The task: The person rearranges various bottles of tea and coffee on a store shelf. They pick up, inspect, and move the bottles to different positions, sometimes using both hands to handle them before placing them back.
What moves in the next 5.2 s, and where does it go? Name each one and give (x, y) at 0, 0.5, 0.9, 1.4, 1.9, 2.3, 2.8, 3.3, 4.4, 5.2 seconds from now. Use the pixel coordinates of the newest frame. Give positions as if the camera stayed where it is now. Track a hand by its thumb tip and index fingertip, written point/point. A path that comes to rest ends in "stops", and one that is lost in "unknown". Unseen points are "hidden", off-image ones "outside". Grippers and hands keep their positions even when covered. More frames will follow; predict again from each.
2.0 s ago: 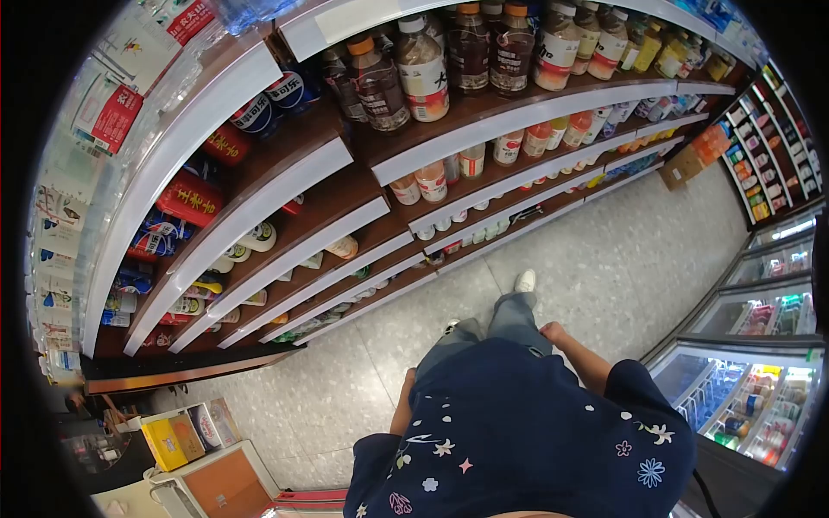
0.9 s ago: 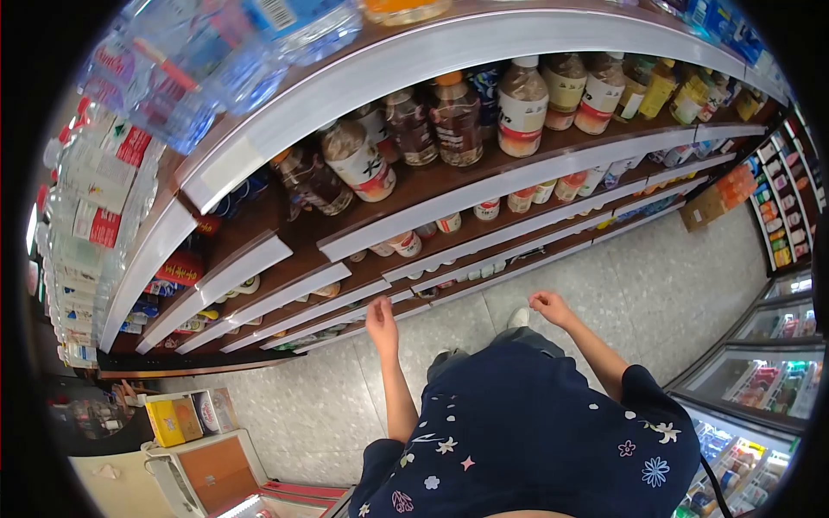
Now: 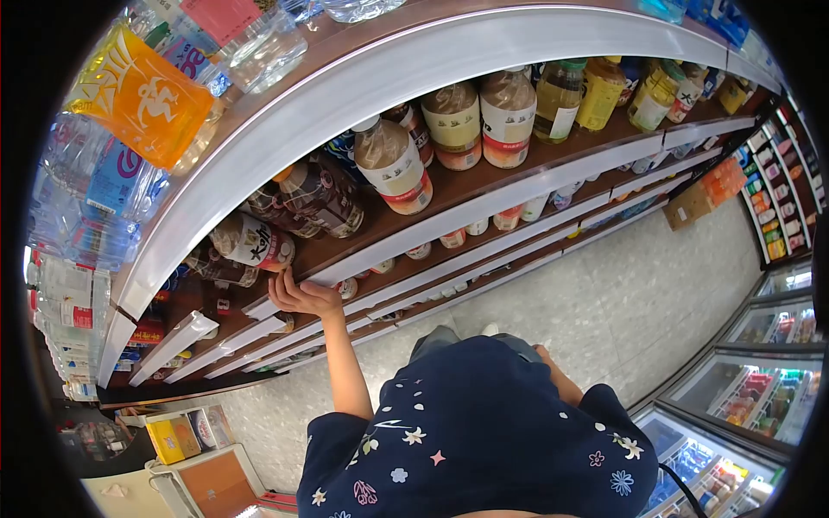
right hand: (526, 348)/(530, 353) (534, 359)/(536, 365) (537, 368)/(536, 376) (532, 368)/(532, 376) (532, 342)/(529, 349) (530, 336)/(529, 346) (521, 366)/(524, 372) (524, 370)/(528, 375) (528, 380)/(528, 385) (502, 404)/(501, 406)

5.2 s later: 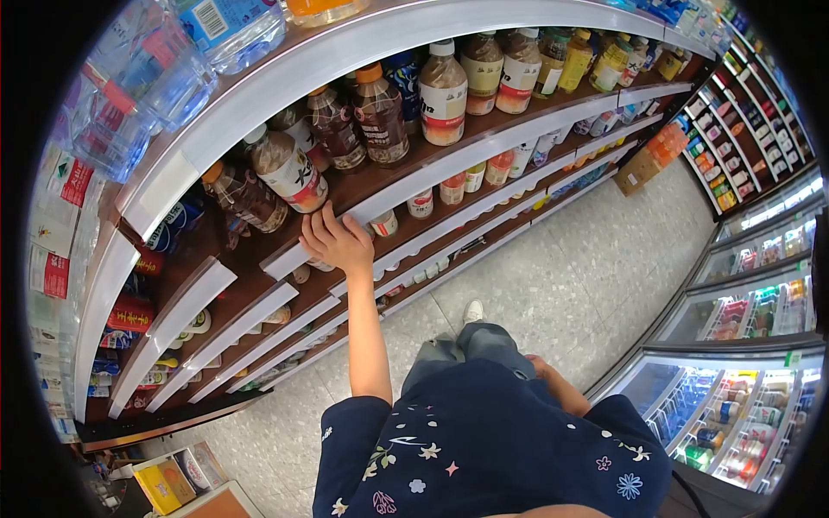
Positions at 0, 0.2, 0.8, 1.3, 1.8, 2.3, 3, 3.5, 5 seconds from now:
dark brown tea bottle with orange cap: (381, 119) (381, 119) (381, 119) (381, 119) (381, 119) (381, 119) (381, 119) (378, 117) (368, 136)
left hand: (344, 213)/(326, 203) (344, 213)/(326, 202) (344, 214)/(326, 202) (344, 213)/(326, 202) (344, 214)/(327, 203) (343, 214)/(325, 203) (369, 172)/(346, 174) (410, 118)/(359, 129) (408, 137)/(354, 140)
right hand: (516, 358)/(514, 362) (528, 361)/(525, 368) (541, 365)/(538, 371) (535, 363)/(533, 365) (534, 342)/(532, 343) (520, 298)/(519, 300) (513, 221)/(509, 224) (530, 207)/(525, 209) (533, 234)/(530, 237)

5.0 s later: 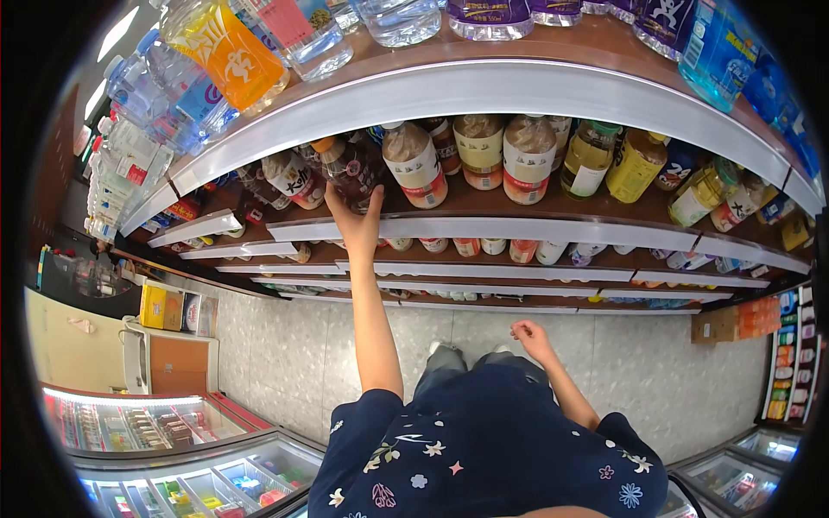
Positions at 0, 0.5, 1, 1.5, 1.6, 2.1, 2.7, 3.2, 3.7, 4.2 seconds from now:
dark brown tea bottle with orange cap: (350, 175) (349, 184) (324, 233) (292, 230) (302, 231) (355, 255) (401, 165) (412, 158) stops
milk coffee bottle with white and red label: (414, 164) (414, 164) (413, 161) (353, 165) stops
left hand: (380, 189)/(337, 174) (379, 204)/(339, 179) (343, 239)/(311, 216) (307, 244)/(292, 214) (316, 246)/(299, 215) (354, 263)/(332, 230) (310, 232)/(303, 220) (293, 220)/(284, 209) (310, 215)/(305, 208) (377, 220)/(369, 212)
right hand: (515, 328)/(511, 328) (491, 289)/(492, 285) (398, 197)/(437, 155) (346, 201)/(376, 169) (341, 216)/(370, 187) (335, 269)/(353, 235) (373, 178)/(414, 155) (397, 215)/(416, 196) (459, 258)/(478, 247) (522, 219)/(547, 203)

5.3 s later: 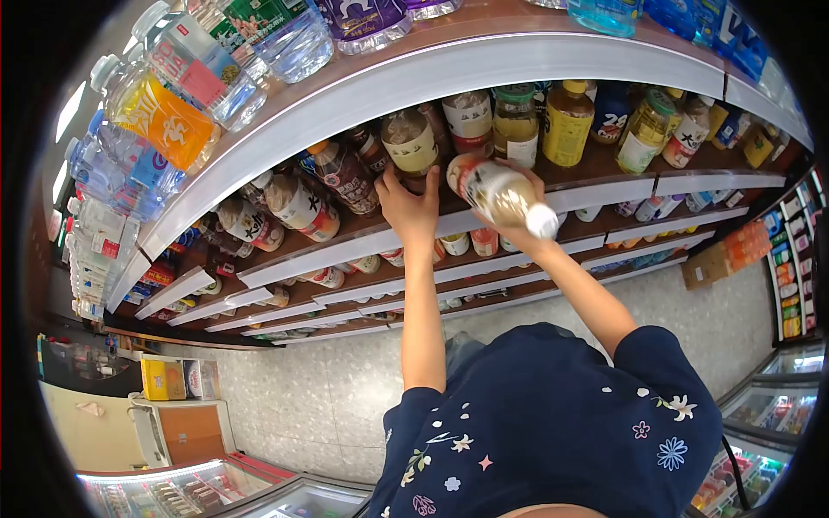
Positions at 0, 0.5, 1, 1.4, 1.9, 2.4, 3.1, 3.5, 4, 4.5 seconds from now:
dark brown tea bottle with orange cap: (346, 177) (346, 177) (346, 177) (346, 177) (346, 177) (346, 177) (317, 192) (295, 204) stops
milk coffee bottle with white and red label: (301, 207) (301, 207) (301, 207) (301, 207) (299, 206) (305, 206) (292, 246) (287, 248) (348, 190) (345, 187)
milk coffee bottle with beige label: (411, 145) (452, 144) (460, 150) stops
milk coffee bottle with white and red label: (499, 196) (519, 217) (437, 209) (391, 173) (399, 168) stops
left hand: (432, 170)/(393, 162) (448, 182)/(431, 163) (363, 225)/(350, 218) (321, 231)/(286, 243) (324, 218)/(280, 215) (321, 229)/(284, 206) (314, 262)/(270, 245) (307, 265)/(264, 249) (359, 218)/(313, 192) (369, 216)/(335, 212)
right hand: (477, 214)/(508, 166) (481, 244)/(502, 195) (420, 225)/(448, 175) (379, 202)/(409, 152) (373, 226)/(375, 203) (338, 217)/(362, 183) (323, 223)/(341, 192) (324, 232)/(329, 211) (403, 266)/(407, 259) (381, 303)/(385, 299)

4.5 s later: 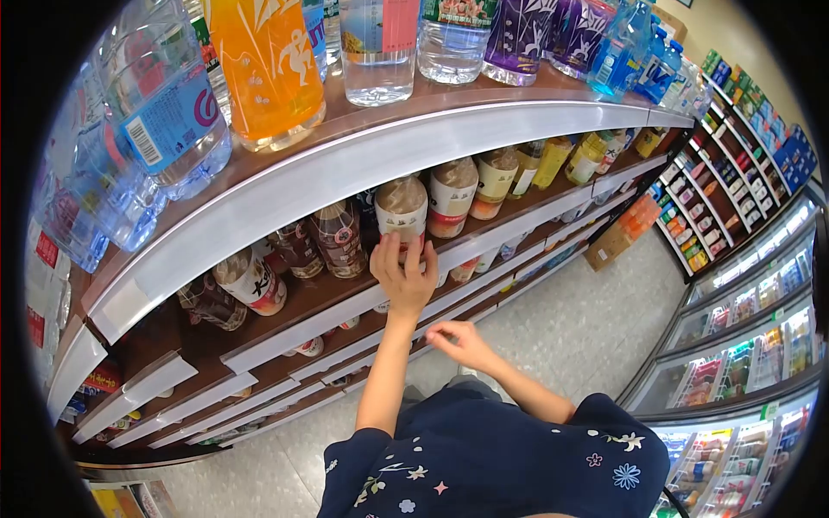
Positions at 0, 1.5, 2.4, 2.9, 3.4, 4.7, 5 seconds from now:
milk coffee bottle with beige label: (495, 183) (495, 183) (495, 183) (495, 175) (522, 170) (514, 173) (514, 173)
yellow-green tea bottle with green cap: (525, 170) (525, 170) (525, 161) (556, 199) (549, 216) (482, 181) (482, 181)
left hand: (425, 244)/(415, 237) (482, 313)/(476, 314) (503, 257)/(499, 252) (523, 216)/(490, 187) (503, 229)/(500, 198) (483, 229)/(485, 228) (483, 217)/(482, 232)
right hand: (431, 338)/(429, 334) (559, 272)/(552, 262) (525, 165)/(542, 139) (555, 210)/(582, 186) (543, 225)/(578, 201) (540, 250)/(539, 239) (551, 310)/(549, 307)

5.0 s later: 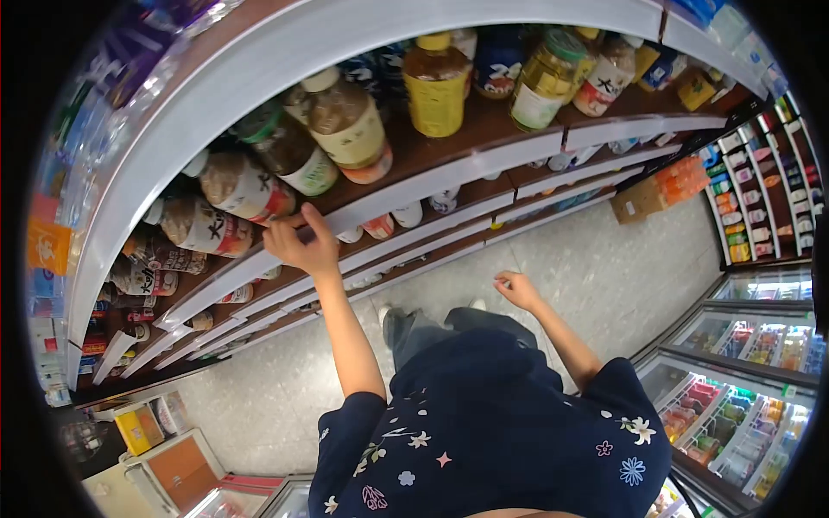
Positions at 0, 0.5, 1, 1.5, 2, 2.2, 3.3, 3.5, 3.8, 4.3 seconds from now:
right hand: (494, 287)/(496, 280) (533, 315)/(536, 315) (522, 327)/(523, 326) (518, 284)/(519, 284) (512, 230)/(514, 221) (514, 230)/(515, 228) (504, 275)/(508, 250) (502, 285)/(507, 251) (498, 287)/(502, 246) (490, 282)/(489, 273)

